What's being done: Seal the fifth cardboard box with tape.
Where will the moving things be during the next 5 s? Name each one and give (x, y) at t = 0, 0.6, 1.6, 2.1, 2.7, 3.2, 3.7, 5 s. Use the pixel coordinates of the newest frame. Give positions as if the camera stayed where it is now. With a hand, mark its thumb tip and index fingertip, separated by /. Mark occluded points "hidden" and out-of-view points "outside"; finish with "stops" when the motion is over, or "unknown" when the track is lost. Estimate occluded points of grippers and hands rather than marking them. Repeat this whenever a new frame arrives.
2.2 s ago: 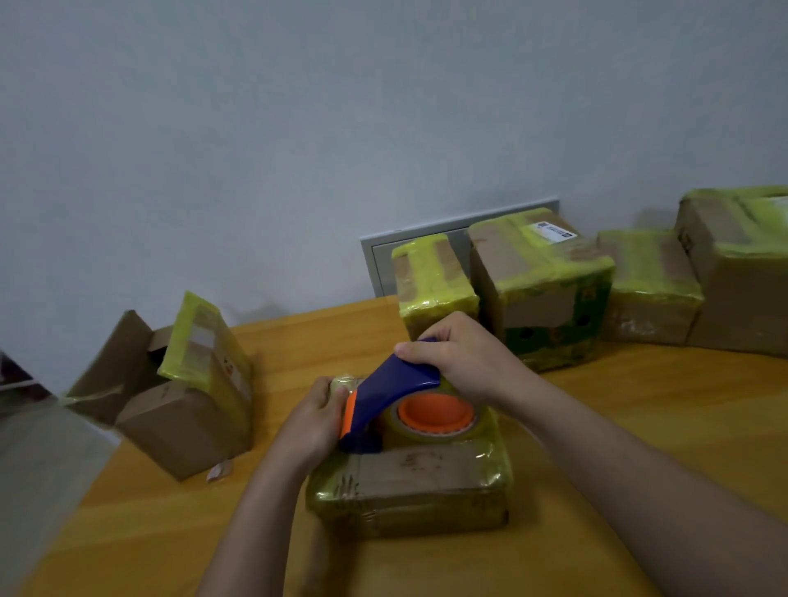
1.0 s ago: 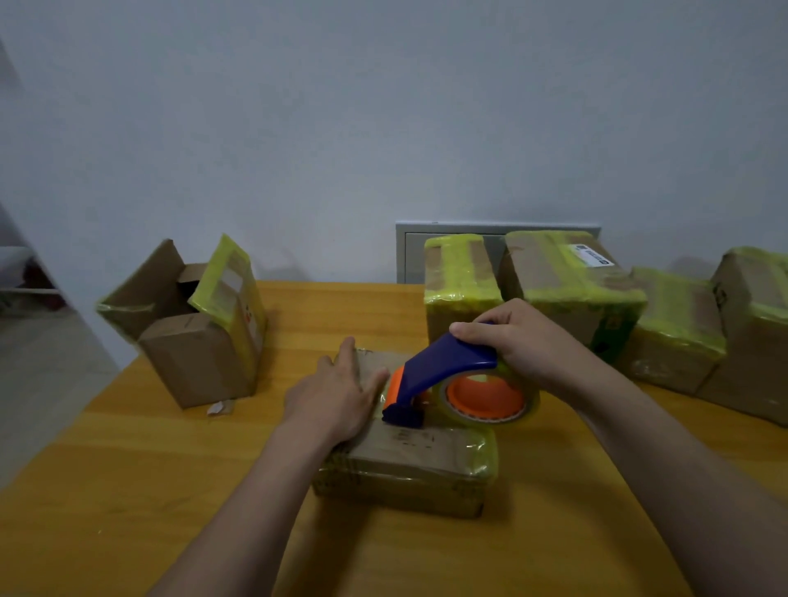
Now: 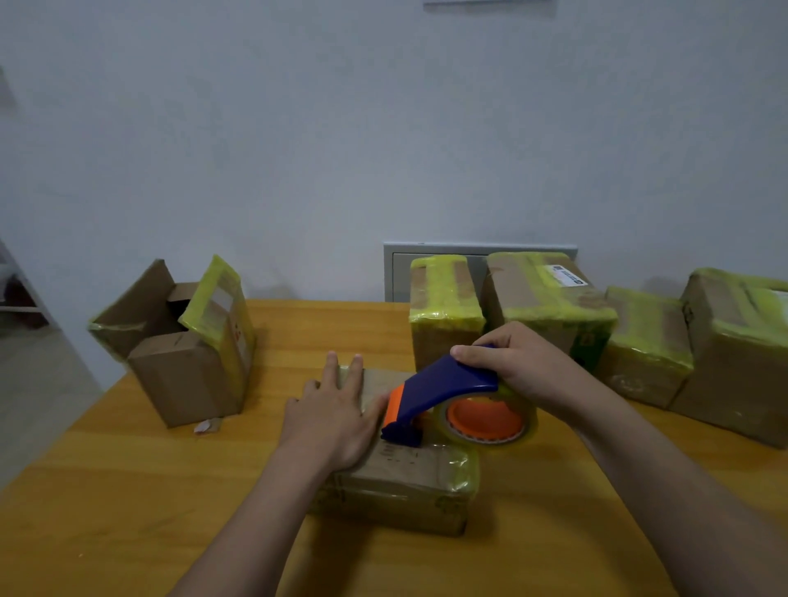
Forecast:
blue and orange tape dispenser: (459, 396) (477, 399) (518, 401) (535, 402) (545, 410) (574, 418) (541, 439) (421, 352)
flat cardboard box with yellow tape: (392, 458) (388, 458) (387, 452) (383, 447) (381, 445) (382, 445) (383, 446) (378, 474)
left hand: (387, 388)/(359, 347) (385, 390)/(359, 348) (408, 389)/(399, 351) (425, 396)/(419, 356) (443, 386)/(439, 356) (462, 395)/(441, 358) (481, 403)/(443, 359) (386, 411)/(365, 362)
right hand: (447, 345)/(455, 380) (462, 349)/(473, 384) (505, 349)/(516, 386) (523, 351)/(537, 390) (539, 359)/(550, 398) (562, 363)/(575, 403) (522, 406)/(542, 431) (461, 334)/(429, 346)

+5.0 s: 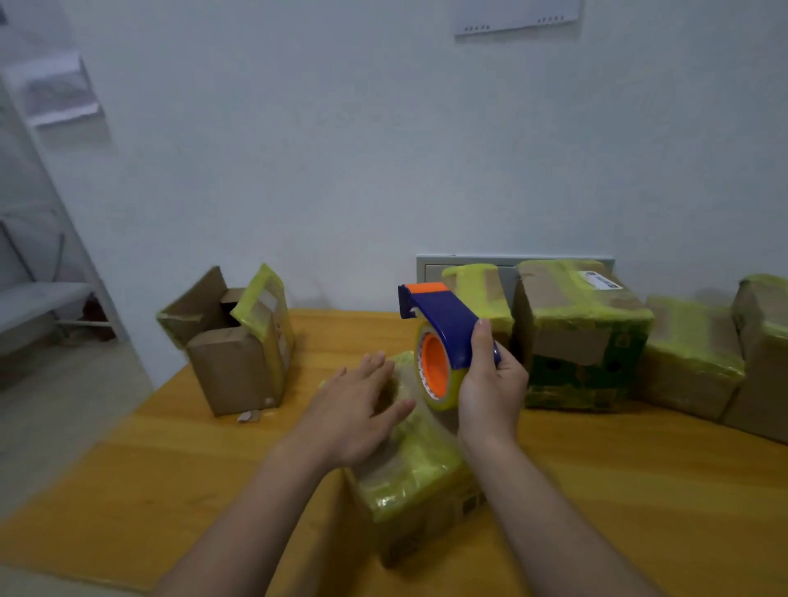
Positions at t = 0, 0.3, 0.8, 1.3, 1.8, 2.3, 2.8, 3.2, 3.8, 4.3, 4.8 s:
blue and orange tape dispenser: (447, 338) (448, 345) (450, 343) (450, 344) (449, 347) (448, 347) (444, 345) (443, 342) (523, 386) (496, 392) (481, 398)
flat cardboard box with yellow tape: (404, 458) (405, 456) (406, 453) (406, 450) (403, 448) (403, 444) (405, 442) (410, 444) (406, 426) stops
left hand: (413, 398)/(394, 354) (431, 412)/(398, 358) (428, 418)/(406, 371) (438, 448)/(414, 382) (452, 484)/(439, 406) (450, 471)/(457, 430) (457, 476)/(456, 461) (451, 500)/(436, 420) (412, 416)/(409, 382) (401, 368)/(415, 373) (387, 380)/(445, 366)
right hand: (485, 321)/(455, 334) (487, 325)/(456, 341) (487, 327)/(458, 336) (488, 325)/(456, 339) (487, 325)/(461, 332) (487, 325)/(462, 331) (485, 327)/(457, 334) (491, 327)/(458, 333) (571, 345)/(549, 387) (546, 352)/(522, 386) (542, 363)/(493, 378)

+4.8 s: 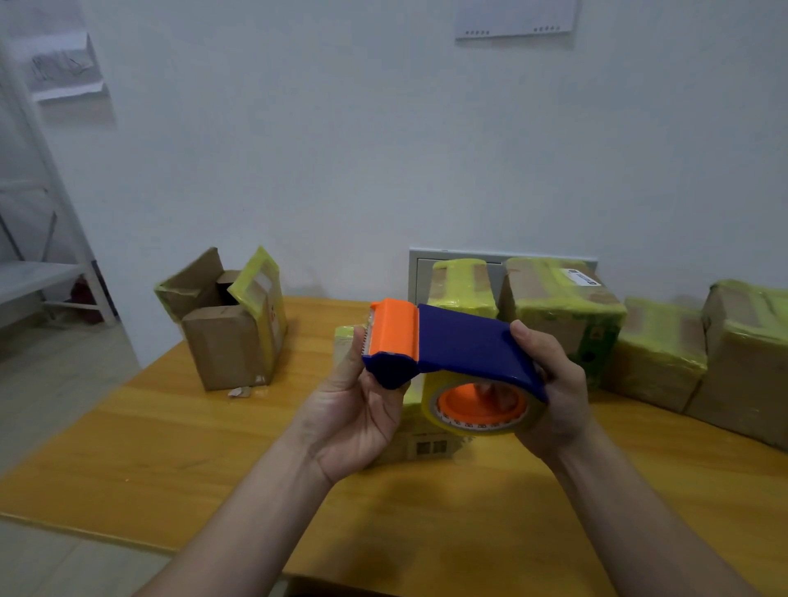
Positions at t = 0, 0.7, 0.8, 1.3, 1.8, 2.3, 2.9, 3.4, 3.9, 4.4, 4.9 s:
blue and orange tape dispenser: (459, 362) (456, 367) (480, 367) (483, 374) (482, 380) (477, 377) (471, 375) (479, 372) (497, 376) (528, 375) (529, 380)
left hand: (375, 341)/(429, 336) (370, 360)/(374, 367) (360, 363)/(361, 370) (350, 382)/(347, 400) (349, 376)/(342, 394) (348, 382)/(341, 393) (325, 368)/(317, 352) (402, 360)/(384, 332) (406, 359)/(383, 333) (429, 360)/(384, 336) (449, 359)/(381, 330)
right hand: (513, 328)/(472, 348) (487, 329)/(487, 372) (516, 326)/(510, 369) (497, 331)/(489, 358) (502, 333)/(490, 367) (488, 328)/(487, 365) (477, 329)/(472, 360) (478, 325)/(481, 362) (499, 329)/(497, 362) (530, 327)/(524, 359) (535, 334)/(536, 368)

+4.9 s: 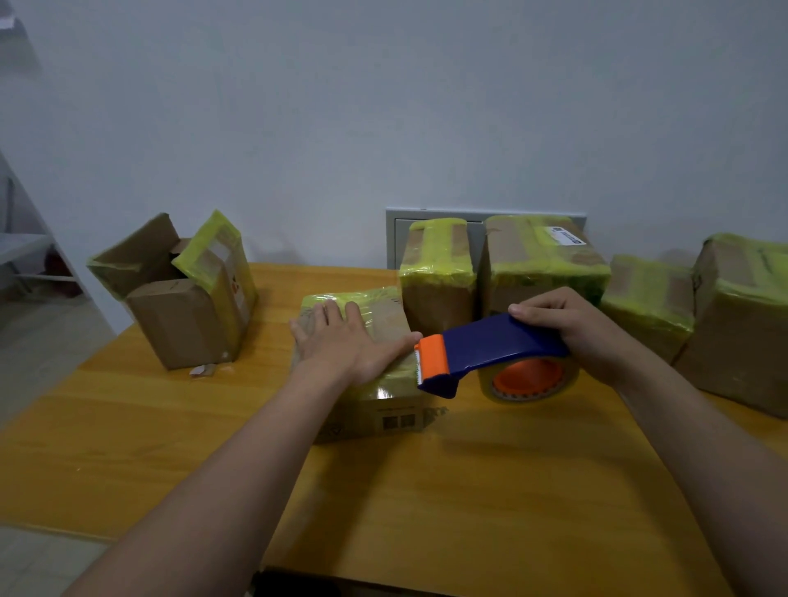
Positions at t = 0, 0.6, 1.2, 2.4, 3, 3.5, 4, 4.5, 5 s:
blue and orange tape dispenser: (500, 354) (520, 350) (490, 351) (402, 301) (389, 296) stops
flat cardboard box with yellow tape: (358, 367) (361, 366) (358, 367) (337, 410) (367, 402) (377, 390) (374, 390) stops
left hand: (418, 332)/(349, 301) (419, 333)/(351, 300) (420, 333)/(351, 300) (346, 437)/(338, 360) (344, 420)/(366, 347) (349, 304)/(353, 300) (323, 304)/(337, 299) (324, 313)/(333, 289) (321, 330)/(340, 317)
right hand: (507, 304)/(508, 341) (511, 301)/(516, 329) (458, 298)/(475, 315) (442, 252)/(421, 297) (422, 277)/(408, 292) (400, 274)/(394, 300) (406, 274)/(391, 290) stops

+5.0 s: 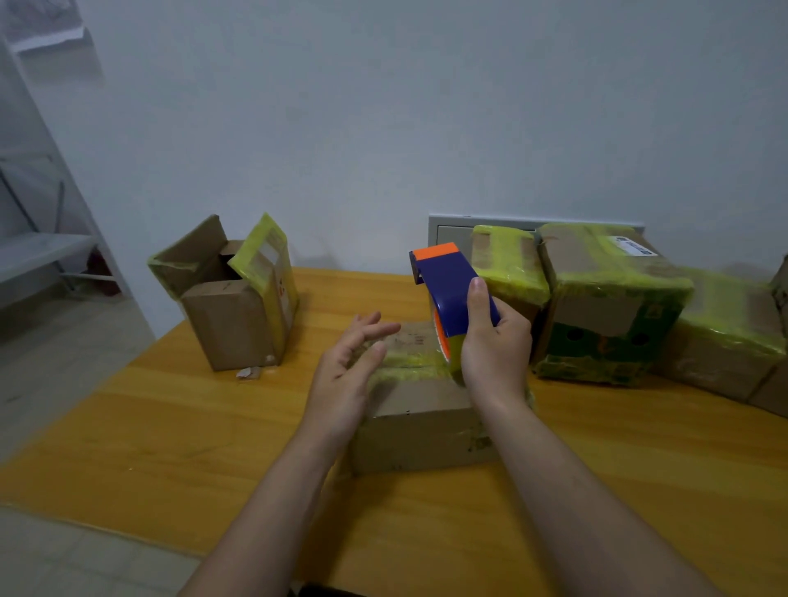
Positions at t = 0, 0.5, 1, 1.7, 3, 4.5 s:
blue and orange tape dispenser: (454, 299) (453, 300) (453, 299) (456, 299) (473, 291) (501, 357)
flat cardboard box with yellow tape: (433, 400) (422, 401) (418, 403) (425, 398) (430, 400) (423, 408)
left hand: (382, 337)/(402, 324) (365, 417)/(368, 402) (374, 422)/(368, 395) (376, 353)/(363, 380) (424, 356)/(421, 334) (379, 319)/(392, 333)
right hand: (478, 280)/(461, 302) (480, 281)/(459, 299) (479, 282)/(460, 297) (484, 283)/(462, 300) (509, 275)/(477, 291) (531, 311)/(521, 350)

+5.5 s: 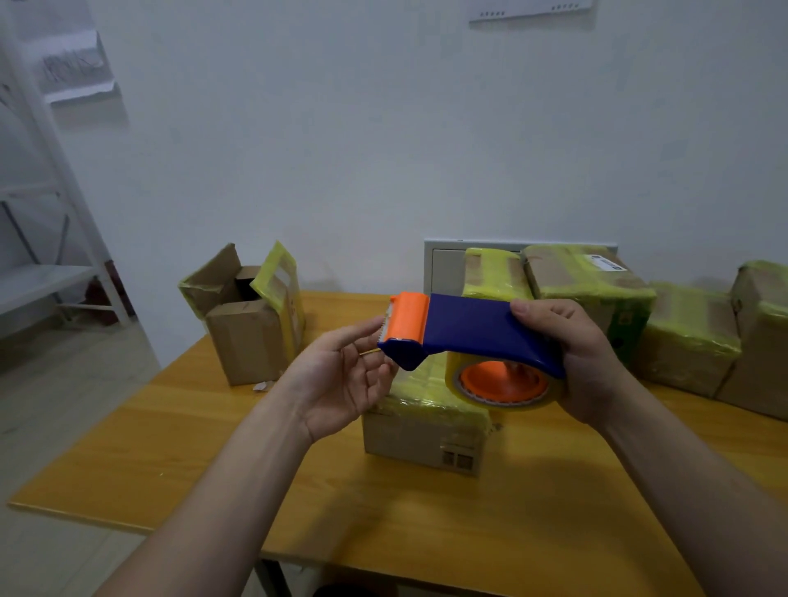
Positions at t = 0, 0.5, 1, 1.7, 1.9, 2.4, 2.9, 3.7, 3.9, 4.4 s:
blue and orange tape dispenser: (477, 343) (477, 364) (512, 377) (487, 380) (488, 381) (489, 378) (532, 387) (569, 393) (570, 395) (599, 400)
left hand: (388, 333)/(410, 339) (394, 343)/(405, 348) (379, 363)/(377, 370) (378, 376)/(369, 383) (382, 380)/(359, 358) (406, 348)/(397, 326) (411, 344)/(398, 323) (458, 358)/(425, 320) (476, 354)/(449, 325) (490, 359)/(449, 326)
right hand: (513, 304)/(498, 337) (504, 324)/(490, 357) (528, 329)/(517, 368) (471, 327)/(479, 360) (472, 328)/(480, 360) (470, 325)/(482, 362) (512, 329)/(532, 369) (551, 339)/(576, 383) (555, 342)/(568, 384) (570, 348)/(592, 389)

